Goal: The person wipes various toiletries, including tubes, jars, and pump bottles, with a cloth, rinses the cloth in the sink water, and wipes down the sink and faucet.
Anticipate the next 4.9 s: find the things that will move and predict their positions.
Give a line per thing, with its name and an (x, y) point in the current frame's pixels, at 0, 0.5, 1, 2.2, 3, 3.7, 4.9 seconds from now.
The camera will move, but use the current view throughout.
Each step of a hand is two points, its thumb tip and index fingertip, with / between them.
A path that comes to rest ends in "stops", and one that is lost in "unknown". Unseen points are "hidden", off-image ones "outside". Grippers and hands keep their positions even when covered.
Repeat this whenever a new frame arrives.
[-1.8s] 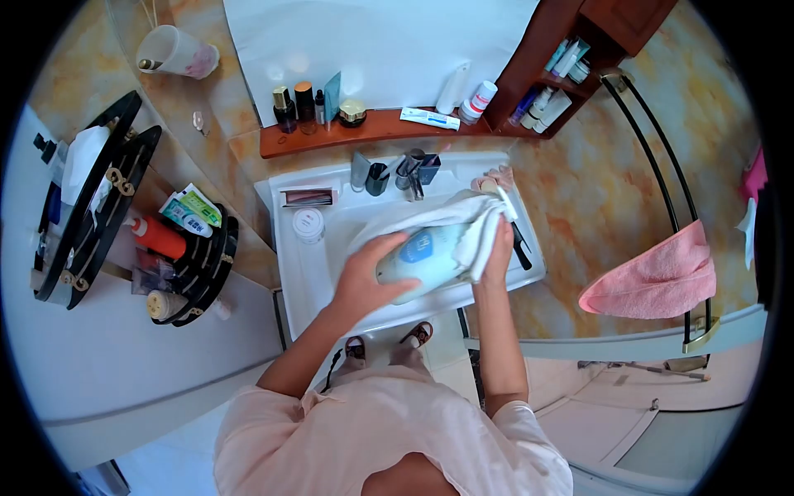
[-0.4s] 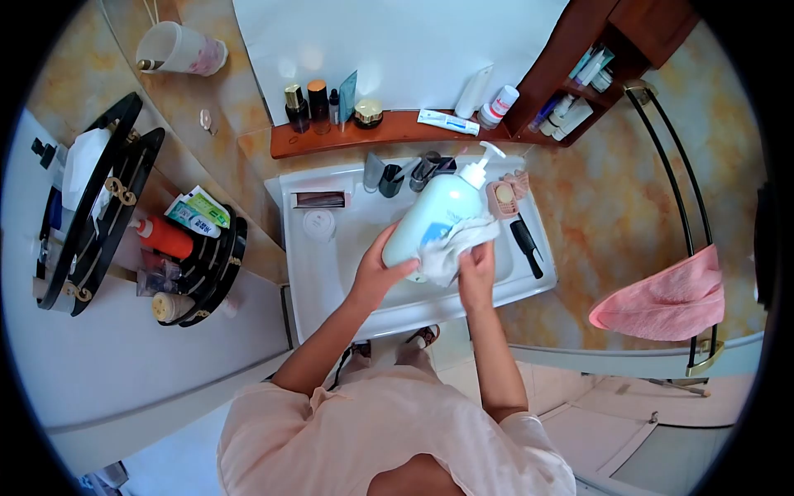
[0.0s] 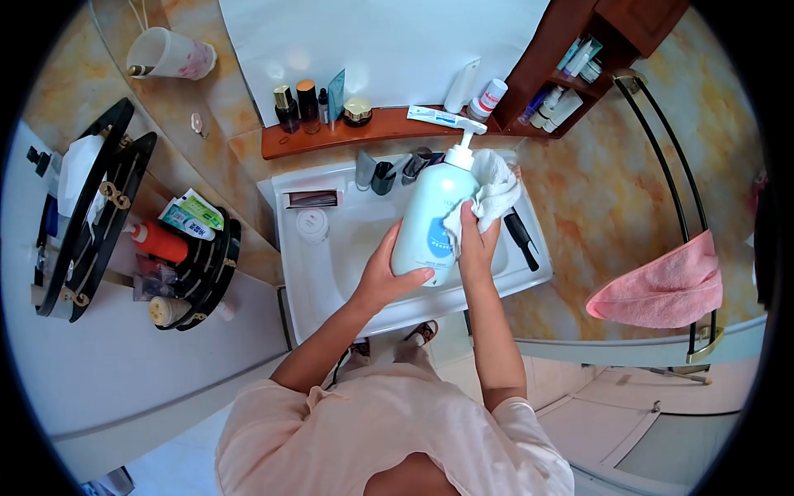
light blue pump bottle: (435, 218) (391, 196) (408, 223) (412, 200) (407, 188) (438, 196) (478, 233)
white cloth: (489, 193) (413, 231) (442, 210) (450, 240) (440, 226) (487, 237) (523, 204)
left hand: (431, 274)/(414, 218) (384, 195)/(403, 193) (400, 210)/(403, 200) (404, 191)/(404, 179) (407, 179)/(398, 169) (410, 160)/(432, 163) (482, 249)/(469, 198)
right hand: (460, 204)/(471, 185) (393, 271)/(392, 241) (428, 215)/(424, 204) (430, 257)/(436, 227) (435, 231)/(444, 199) (509, 242)/(490, 218) (517, 202)/(497, 182)

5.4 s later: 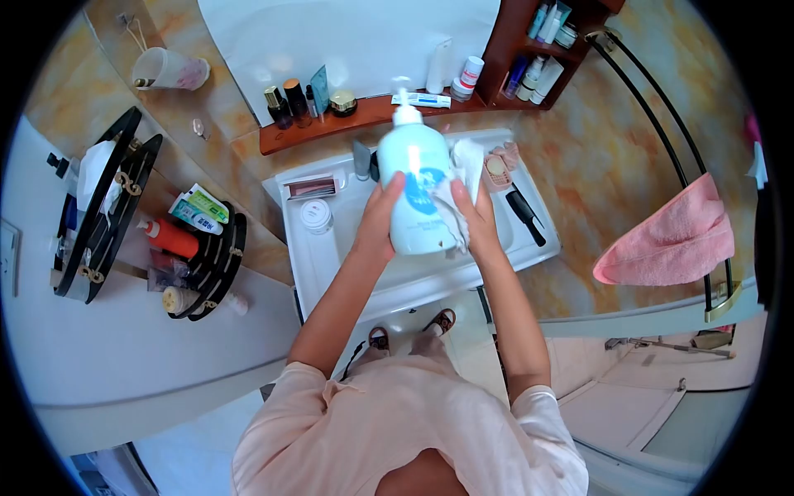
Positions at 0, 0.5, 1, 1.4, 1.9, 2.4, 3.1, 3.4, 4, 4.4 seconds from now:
light blue pump bottle: (417, 185) (411, 182) (396, 182) (389, 180) (383, 173) (391, 170) (384, 169) (386, 171) (381, 167) (391, 163)
white cloth: (463, 186) (470, 218) (460, 214) (447, 216) (440, 225) (452, 226) (453, 217) (449, 222) (448, 214) (436, 180)
left hand: (403, 175)/(412, 166) (407, 192)/(397, 165) (384, 190)/(387, 169) (378, 186)/(380, 167) (359, 181)/(377, 160) (378, 183)/(381, 158) (372, 186)/(371, 160) (371, 187)/(370, 162) (368, 182)/(370, 159) (395, 192)/(385, 167)
right hand: (454, 183)/(450, 161) (462, 216)/(459, 197) (447, 216)/(449, 192) (431, 215)/(439, 188) (426, 230)/(434, 199) (432, 234)/(438, 203) (434, 224)/(441, 200) (438, 218)/(442, 195) (426, 222)/(438, 191) (396, 238)/(407, 195)

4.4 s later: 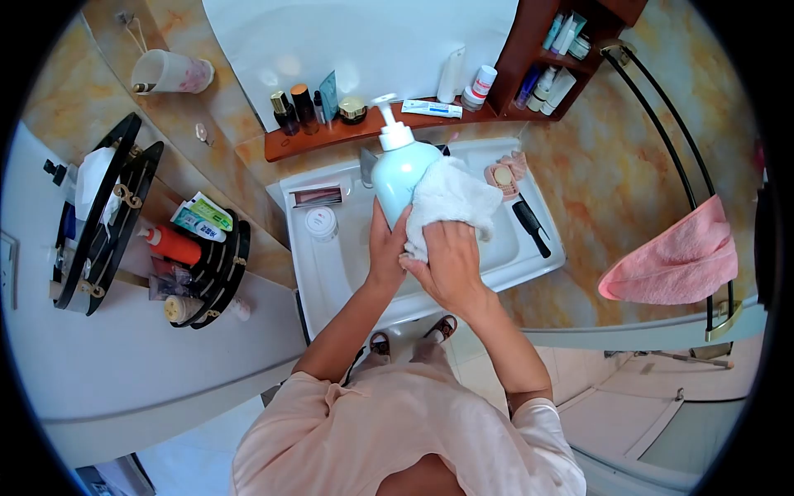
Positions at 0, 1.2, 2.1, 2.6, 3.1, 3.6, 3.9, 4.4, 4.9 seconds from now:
light blue pump bottle: (404, 180) (439, 243) (453, 238) (458, 264) (434, 227) (447, 237) (441, 248) (428, 251) (432, 252)
white cloth: (452, 201) (472, 258) (482, 254) (497, 264) (487, 255) (491, 207) (464, 170) (461, 179) (464, 176)
left hand: (408, 211)/(397, 183) (448, 276)/(435, 229) (456, 286)/(437, 250) (438, 287)/(452, 274) (433, 252)/(444, 237) (456, 261)/(451, 235) (456, 273)/(444, 247) (442, 276)/(430, 249) (446, 277)/(435, 254)
right hand: (409, 259)/(421, 215) (448, 252)/(457, 226) (460, 251)/(476, 229) (494, 246)/(485, 242) (485, 251)/(483, 242) (491, 209)/(490, 203) (458, 181)/(459, 173) (459, 192)/(459, 189) (469, 183)/(468, 172)

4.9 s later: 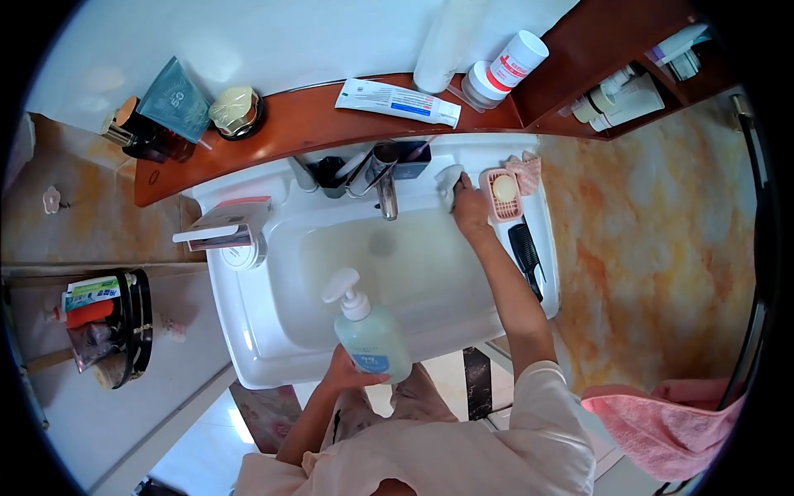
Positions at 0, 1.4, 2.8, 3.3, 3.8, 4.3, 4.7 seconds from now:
light blue pump bottle: (372, 341) (428, 242) (456, 164) stops
white cloth: (450, 181) (442, 178) (484, 275) (488, 283) (487, 293) (493, 298) (500, 307)
left hand: (386, 378)/(380, 333) (438, 268)/(407, 234) (461, 184)/(433, 169) (457, 180)/(432, 168) (448, 181)/(440, 182) (494, 184)/(492, 169) (493, 180)/(487, 160)
right hand: (455, 193)/(457, 175) (454, 197)/(454, 177) (490, 279)/(497, 249) (493, 288)/(499, 262) (492, 297)/(496, 272) (499, 304)/(503, 280) (503, 310)/(508, 287)

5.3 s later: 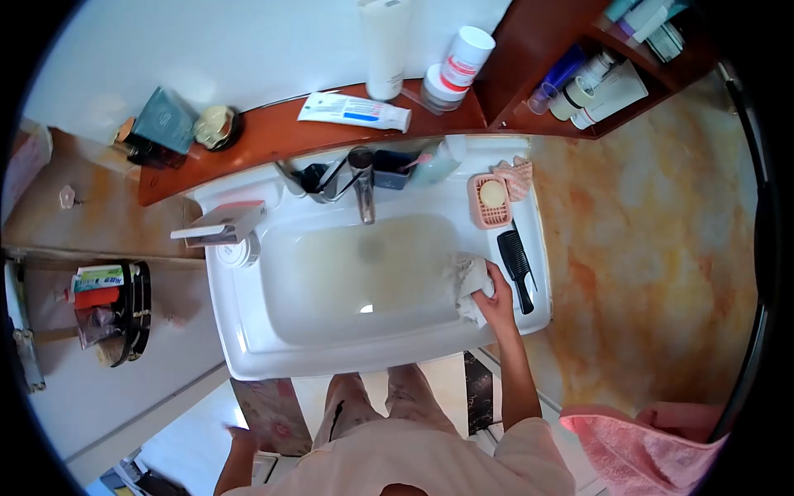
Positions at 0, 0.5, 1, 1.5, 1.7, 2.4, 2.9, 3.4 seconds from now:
white cloth: (468, 285) (449, 303) (447, 304) (409, 196) (386, 185) (383, 182) (357, 226) (368, 220)
dark rectangular toothbrush holder: (393, 170) (387, 168) (386, 170) (358, 310) (336, 339) (323, 341) (322, 346) (307, 348)
left hand: (275, 426)/(275, 410) (410, 191)/(411, 164) (409, 167)/(407, 159) (346, 328)/(335, 299) (326, 353)/(316, 326) (312, 358)/(301, 332) (308, 359)/(299, 334) (290, 362)/(279, 336)
right hand: (474, 289)/(480, 261) (454, 308)/(471, 271) (451, 303)/(469, 276) (411, 211)/(421, 181) (390, 190)/(391, 168) (385, 199)/(386, 186) (362, 227)/(357, 203) (368, 232)/(363, 204)

